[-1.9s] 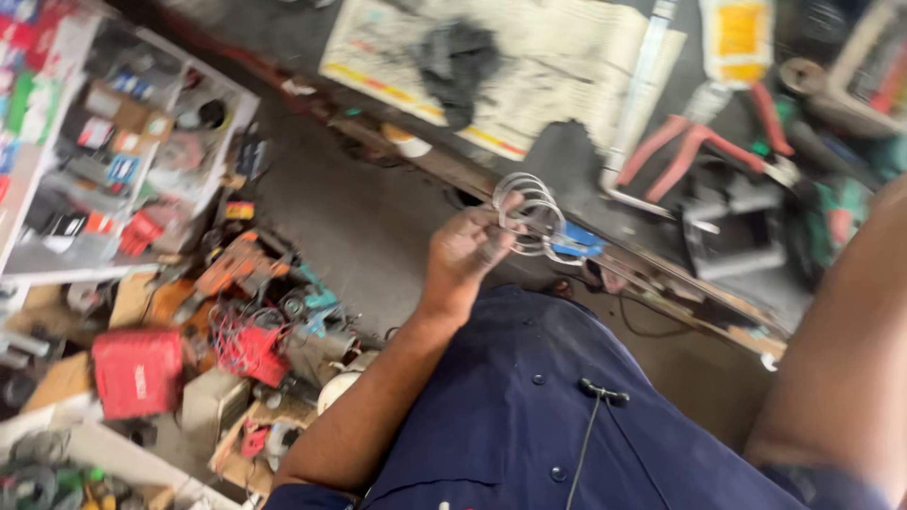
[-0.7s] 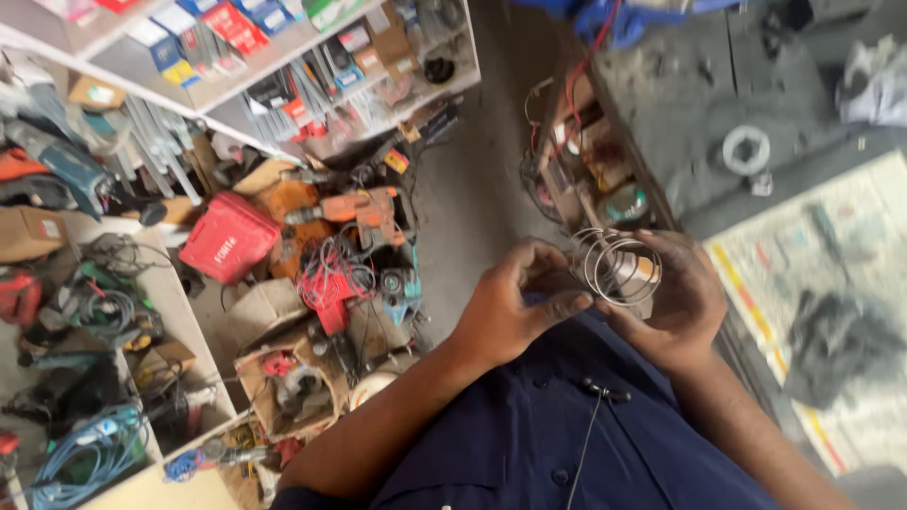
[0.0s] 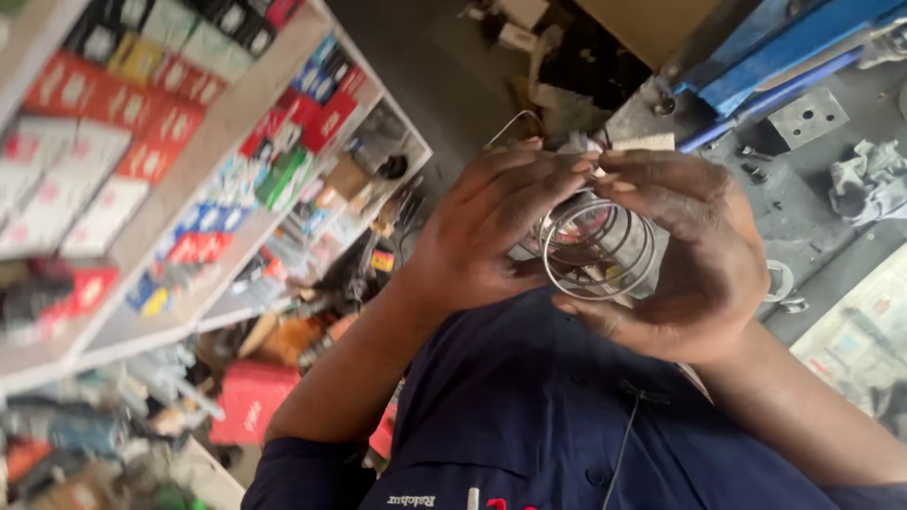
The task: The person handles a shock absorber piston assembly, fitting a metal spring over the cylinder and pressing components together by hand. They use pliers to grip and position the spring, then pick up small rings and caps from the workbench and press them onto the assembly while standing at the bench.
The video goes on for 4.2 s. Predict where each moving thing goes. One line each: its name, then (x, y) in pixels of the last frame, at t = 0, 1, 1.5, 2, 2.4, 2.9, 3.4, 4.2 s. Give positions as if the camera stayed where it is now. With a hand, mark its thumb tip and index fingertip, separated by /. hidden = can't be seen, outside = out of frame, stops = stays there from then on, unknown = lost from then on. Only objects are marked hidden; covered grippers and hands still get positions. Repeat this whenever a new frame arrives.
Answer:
metal coil spring: (595, 248) (565, 209) (561, 202) (551, 196) (553, 204) (556, 199) (564, 205) (567, 203)
left hand: (571, 265)/(569, 173) (498, 244)/(567, 171) (515, 264)/(589, 165) (535, 250)/(607, 171) (528, 253)/(595, 185) (536, 256)/(592, 187) (523, 211)/(580, 185) (526, 209)/(571, 184)
right hand: (563, 297)/(624, 189) (507, 250)/(588, 193) (504, 257)/(625, 182) (508, 229)/(578, 189) (507, 228)/(581, 186) (518, 256)/(607, 202) (535, 250)/(587, 207) (528, 237)/(576, 199)

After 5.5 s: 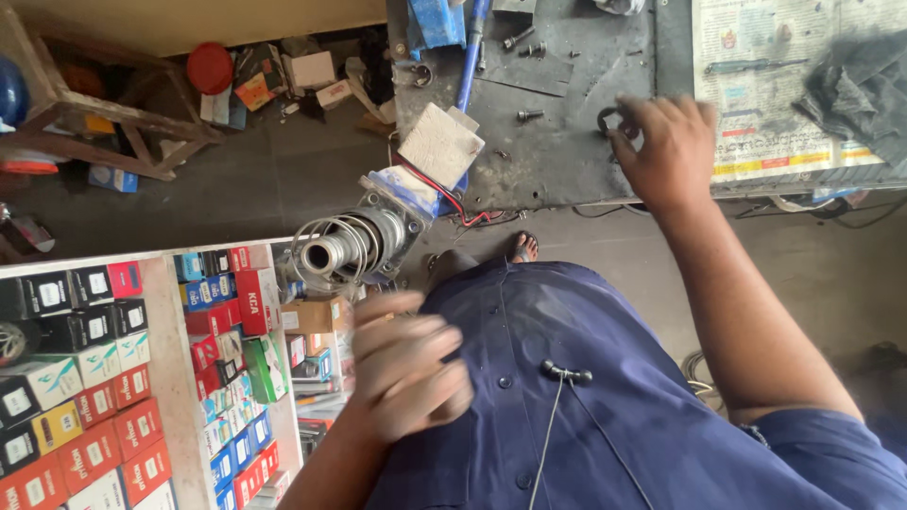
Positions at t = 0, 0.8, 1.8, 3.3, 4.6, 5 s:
metal coil spring: (339, 248) (339, 248) (310, 267) (346, 246) hidden hidden
flat metal retaining ring: (618, 123) (528, 281) (322, 261) (334, 268) (356, 270) (369, 270)
small metal locking clips: (661, 108) (661, 108) (651, 110) hidden hidden (348, 258)
left hand: (459, 352)/(451, 366) (537, 322)/(548, 254) (312, 302)/(359, 231) (283, 295)/(364, 262) (308, 252)/(375, 265) (314, 251)/(366, 221)
right hand: (611, 138)/(621, 109) (569, 296)/(566, 283) (657, 130)/(670, 114) (328, 292)/(385, 273) (347, 288)/(404, 283) (362, 292)/(418, 290)

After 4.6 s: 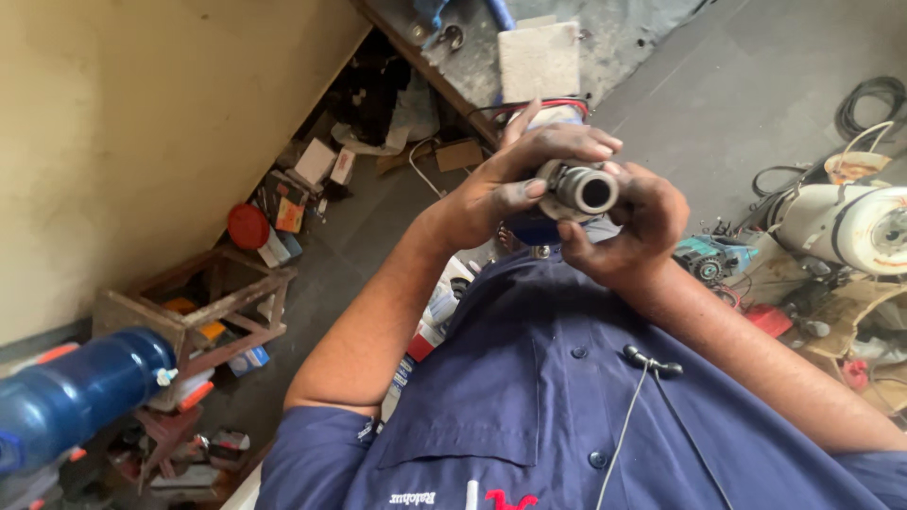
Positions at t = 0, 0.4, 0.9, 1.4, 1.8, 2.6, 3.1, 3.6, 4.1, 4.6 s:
small metal locking clips: hidden (549, 182) (550, 159) (552, 131) (553, 103) (546, 138) (576, 161) (608, 186) (641, 212) (646, 204)
left hand: (542, 192)/(593, 167) (542, 192)/(561, 133) (547, 192)/(560, 164) (545, 191)/(552, 162) (540, 182)/(563, 157) (536, 194)/(561, 152) (544, 196)/(585, 164) (565, 214)/(580, 166) (584, 254)/(601, 165) (587, 259)/(614, 149)
right hand: (563, 225)/(614, 176) (573, 222)/(630, 173) (579, 229)/(634, 174) (563, 244)/(614, 166) (565, 223)/(602, 163) (557, 230)/(592, 168) (570, 231)/(604, 169) (569, 227)/(602, 173) (582, 235)/(636, 137) (585, 231)/(622, 136)

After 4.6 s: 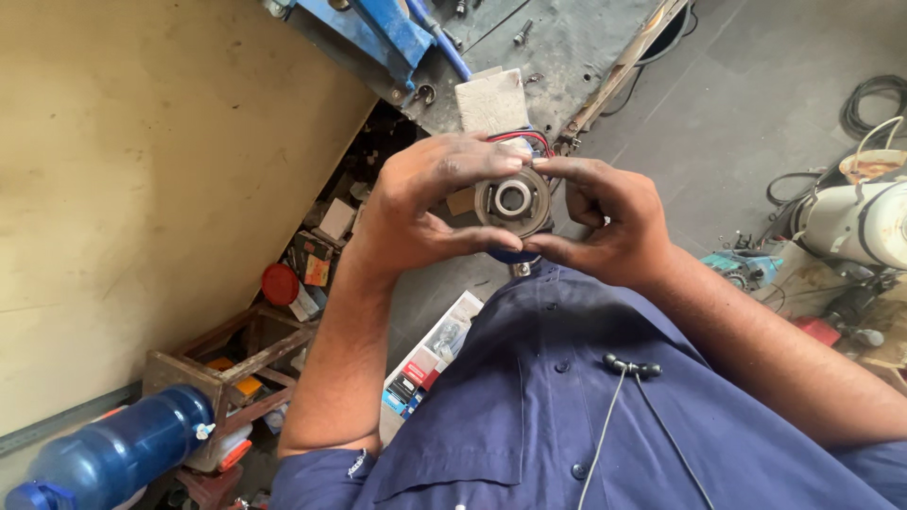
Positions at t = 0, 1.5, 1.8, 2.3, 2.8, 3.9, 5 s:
metal coil spring: hidden (504, 218) (502, 217) (504, 229) (492, 229) (697, 83) outside
flat metal retaining ring: (512, 201) (502, 171) (387, 113) (459, 178) (457, 180) hidden outside
small metal locking clips: (531, 203) (485, 153) hidden hidden hidden hidden hidden
left hand: (516, 259)/(512, 165) (461, 193)/(469, 169) (357, 141)/(349, 134) (435, 186)/(431, 172) (482, 252)/(458, 184) (516, 365)/(424, 299) outside
right hand: (531, 241)/(542, 157) (497, 245)/(519, 192) (496, 246)/(513, 170) (491, 259)/(515, 184) (488, 259)/(504, 188) (785, 24)/(709, 60) outside

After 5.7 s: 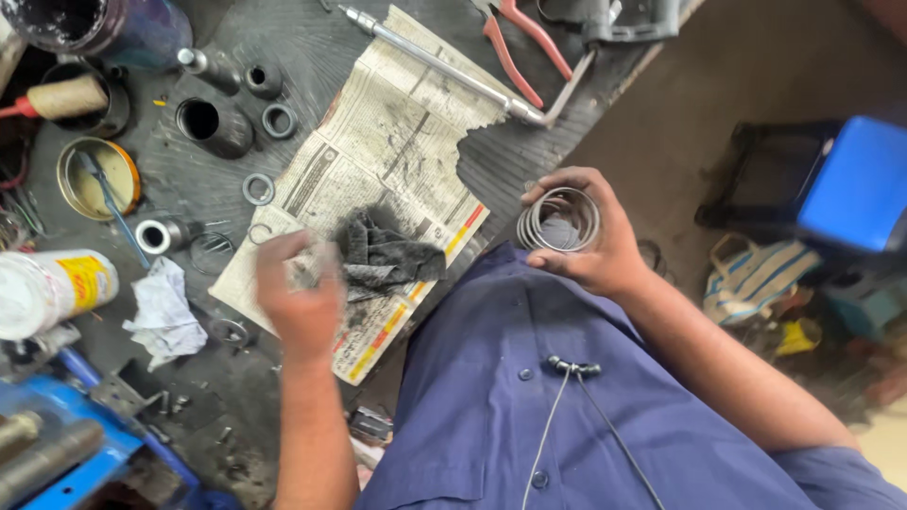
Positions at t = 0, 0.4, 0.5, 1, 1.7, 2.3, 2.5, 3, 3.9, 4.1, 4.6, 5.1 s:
metal coil spring: (558, 221) (549, 168) (549, 141) (506, 121) (505, 142) (490, 141) (478, 133) (444, 139) (441, 97) (488, 79) (584, 118) (650, 76)
large red-handled combination pliers: (510, 28) (510, 28) (510, 28) (510, 28) outside outside outside (588, 71) (579, 4) outside (666, 37) outside
left hand: (331, 251)/(316, 237) (532, 174)/(538, 132) (527, 156)/(535, 118) (515, 147)/(495, 126) (501, 168)/(482, 155) (477, 164)/(469, 147) (468, 162)/(470, 157) (468, 178)/(459, 177) (499, 120)/(481, 124) (539, 125)/(526, 106) (618, 162)/(583, 70) (649, 138)/(626, 77)
right hand: (531, 265)/(545, 183) (550, 135)/(526, 114) (552, 103)/(533, 85) (542, 32)/outside outside outside outside outside/(642, 6) outside outside outside outside

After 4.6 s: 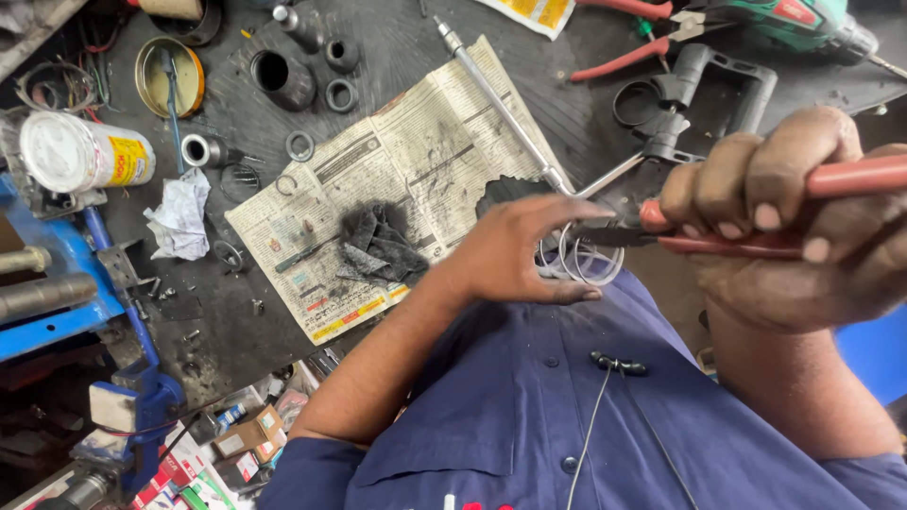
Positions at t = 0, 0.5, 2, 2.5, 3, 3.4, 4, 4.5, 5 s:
metal coil spring: (581, 251) (656, 240) (863, 184) (843, 147) (824, 140) (720, 149) (539, 185) (503, 249) (555, 268)
large red-handled combination pliers: (673, 228) (785, 176) outside outside outside (906, 39) (568, 124) (521, 181) (577, 167)
small orange-handled pliers: hidden hidden hidden hidden outside (558, 128) (428, 203) (463, 233) (537, 250)
left hand: (599, 296)/(606, 203) (642, 281)/(649, 216) unknown
right hand: outside/(804, 245) outside outside outside outside outside (594, 36)/(597, 59) (499, 98)/(521, 112) (541, 74)/(547, 101)

